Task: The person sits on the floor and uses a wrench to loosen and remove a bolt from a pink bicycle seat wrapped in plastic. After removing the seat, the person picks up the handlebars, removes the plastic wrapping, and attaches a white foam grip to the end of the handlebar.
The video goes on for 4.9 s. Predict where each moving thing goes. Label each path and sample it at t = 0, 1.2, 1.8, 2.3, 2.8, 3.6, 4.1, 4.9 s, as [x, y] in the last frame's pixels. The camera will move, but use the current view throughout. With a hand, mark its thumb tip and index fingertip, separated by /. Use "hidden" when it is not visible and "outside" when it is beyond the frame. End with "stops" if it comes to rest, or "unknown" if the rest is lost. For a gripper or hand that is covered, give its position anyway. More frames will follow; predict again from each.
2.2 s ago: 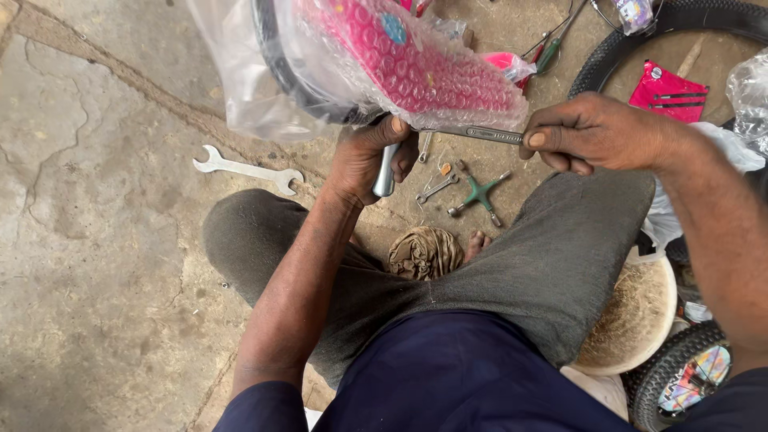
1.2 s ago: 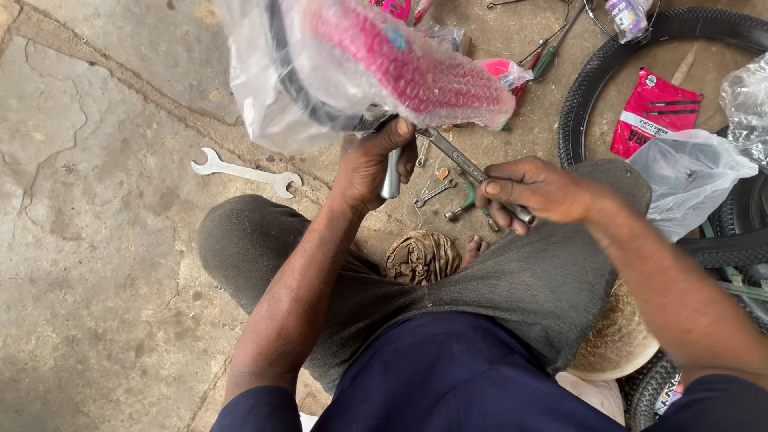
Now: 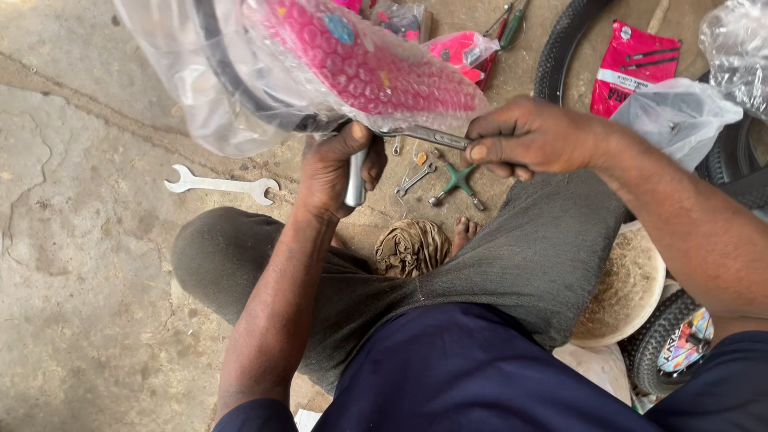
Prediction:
pink bicycle seat wrapped in plastic: [342, 62] [299, 45] [338, 66] [302, 71] [332, 33] [685, 113] [622, 131] [615, 99]
long steel ring wrench: [456, 143] [383, 187] [467, 153] [393, 188] [483, 160] [597, 136] [539, 129] [442, 162]
left hand: [362, 125]/[368, 128] [348, 86]/[360, 92] [344, 114]/[376, 128] [365, 117]/[368, 135] [365, 85]/[355, 79] [620, 130]/[621, 94] [545, 172]/[550, 155] [419, 137]/[422, 111]
right hand: [477, 152]/[473, 168] [397, 198]/[371, 208] [484, 156]/[473, 180] [392, 198]/[383, 204] [491, 176]/[469, 195] [587, 138]/[562, 138] [526, 134]/[510, 135] [449, 179]/[444, 166]

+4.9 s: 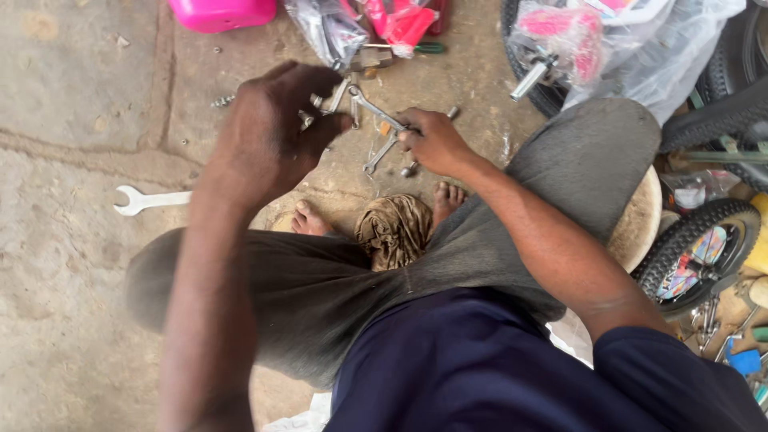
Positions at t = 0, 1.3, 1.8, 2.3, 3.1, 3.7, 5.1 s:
long steel ring wrench: [389, 120] [371, 133] stops
black handlebar with red wrapping: hidden hidden hidden outside [187, 72] [190, 66] [176, 77]
red plastic wrapping sleeve: hidden hidden hidden hidden [247, 222] [245, 175] [355, 250]
left hand: [339, 114]/[333, 80] [237, 50]/[236, 46] [268, 49]/[265, 47] [264, 62]/[258, 60] [232, 64]/[200, 42] [220, 71]/[218, 68] [191, 73]/[158, 46]

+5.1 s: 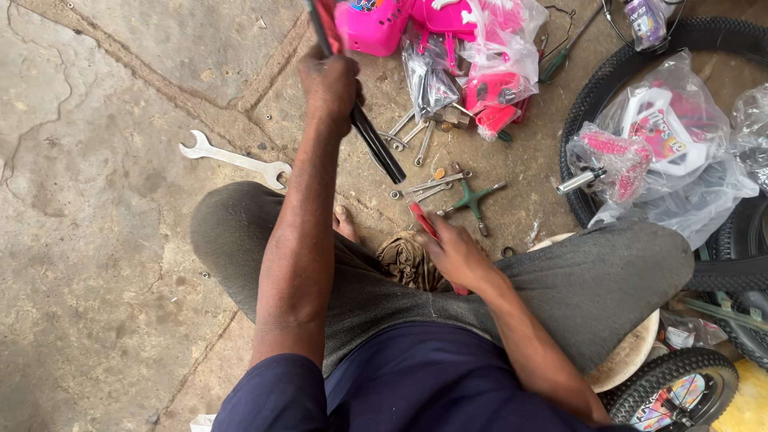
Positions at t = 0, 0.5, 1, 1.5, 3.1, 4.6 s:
black handlebar with red wrapping: [334, 66] [227, 34] [388, 84] [329, 27] [258, 73] [405, 126]
red plastic wrapping sleeve: [434, 240] [579, 349] [436, 142] stops
red plastic wrapping sleeve: hidden hidden [504, 93] [410, 106] [421, 212] [403, 196]
left hand: [350, 67]/[331, 40] [233, 48]/outside [315, 65]/[342, 37] [398, 92]/[360, 66] [243, 35]/[258, 44] [397, 98]/[404, 118]
right hand: [421, 238]/[420, 219] [567, 331]/[562, 315] [506, 138]/[524, 77] [400, 128]/[410, 129] [443, 205]/[443, 182] [428, 164]/[413, 137]

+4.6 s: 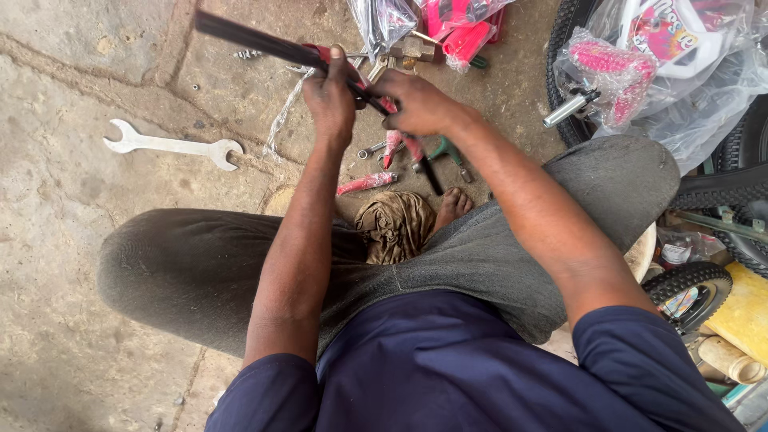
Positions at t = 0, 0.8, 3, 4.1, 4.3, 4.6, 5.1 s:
black handlebar with red wrapping: [354, 86] [323, 78] [398, 95] [397, 239] stops
pink printed pad cover: hidden hidden outside [454, 196] [445, 170] [484, 64] [479, 59]
white foam tube: hidden hidden hidden [464, 192] [470, 166] [461, 151] [446, 123]
left hand: [336, 51]/[351, 75] [261, 37]/[290, 47] outside [440, 245]/[425, 178] [430, 193]/[411, 130] [441, 108]/[414, 49] [434, 105]/[397, 30]
right hand: [388, 128]/[365, 99] [416, 126]/[416, 113] [523, 121]/[496, 64] [459, 231]/[469, 154] [435, 199]/[467, 144] [499, 91]/[545, 35] [508, 59]/[546, 9]

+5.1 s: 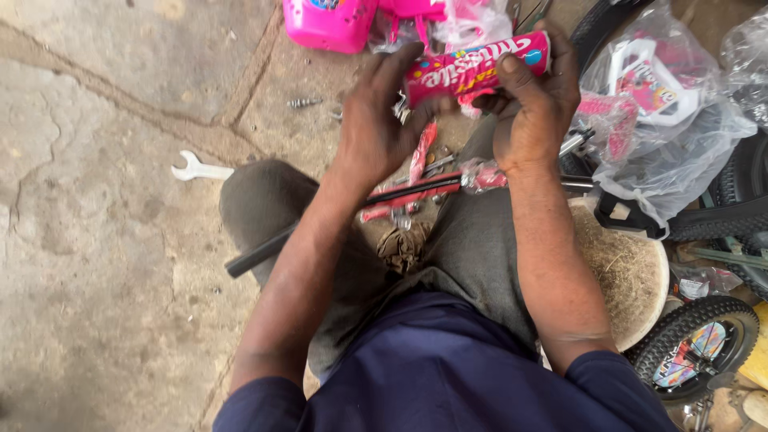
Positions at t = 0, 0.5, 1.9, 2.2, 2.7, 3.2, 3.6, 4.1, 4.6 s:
pink printed pad cover: [478, 68] [452, 98] [434, 81] [450, 74] [454, 75] [423, 65] [413, 80] [420, 102] [409, 100]
white foam tube: [455, 117] [441, 91] hidden hidden hidden [458, 108] [442, 104] [423, 100] [405, 91]
left hand: [444, 103]/[415, 47] [429, 100]/[415, 94] [439, 111]/[435, 104] [458, 140]/[442, 129] [444, 129]/[441, 120] [446, 133]/[442, 129] [441, 103]/[437, 101] [426, 126]/[416, 139] [391, 95]/[385, 100]
right hand: [500, 67]/[528, 35] [484, 102]/[486, 78] [452, 111]/[460, 85] [464, 101]/[472, 78] [465, 102]/[473, 71] [473, 92]/[472, 61] [453, 116]/[454, 89] [455, 120]/[444, 94] [419, 127]/[434, 89]

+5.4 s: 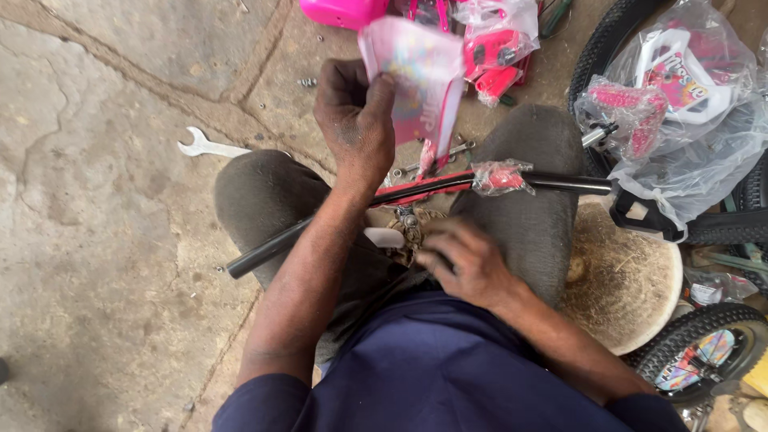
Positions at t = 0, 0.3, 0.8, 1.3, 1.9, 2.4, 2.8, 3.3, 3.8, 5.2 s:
black handlebar with red wrapping: [420, 190] [420, 190] [420, 190] [420, 190] [420, 190] [420, 190] [421, 170] [425, 167] [425, 167] [417, 137]
pink printed pad cover: [414, 82] [463, 164] [496, 176] [459, 205] [469, 177] [317, 214] [397, 261] [414, 266] [422, 264] [394, 244]
white foam tube: [384, 238] [384, 238] hidden hidden hidden [458, 190] [434, 181] [419, 210] [422, 209] [418, 148]
left hand: [385, 74]/[377, 80] [441, 130]/[434, 122] [487, 151]/[476, 139] [460, 177]/[454, 165] [457, 157]/[461, 141] [364, 141]/[392, 165] [418, 203]/[417, 194] [431, 232]/[397, 184] [424, 218]/[405, 195] [386, 169]/[397, 160]
right hand: [426, 241]/[433, 229] [438, 215]/[441, 193] [370, 227]/[367, 211] [362, 207]/[355, 192] [368, 220]/[353, 204] [470, 217]/[451, 172] [447, 202]/[427, 166] [430, 243]/[417, 200] [437, 226]/[423, 171] [454, 175]/[426, 123]

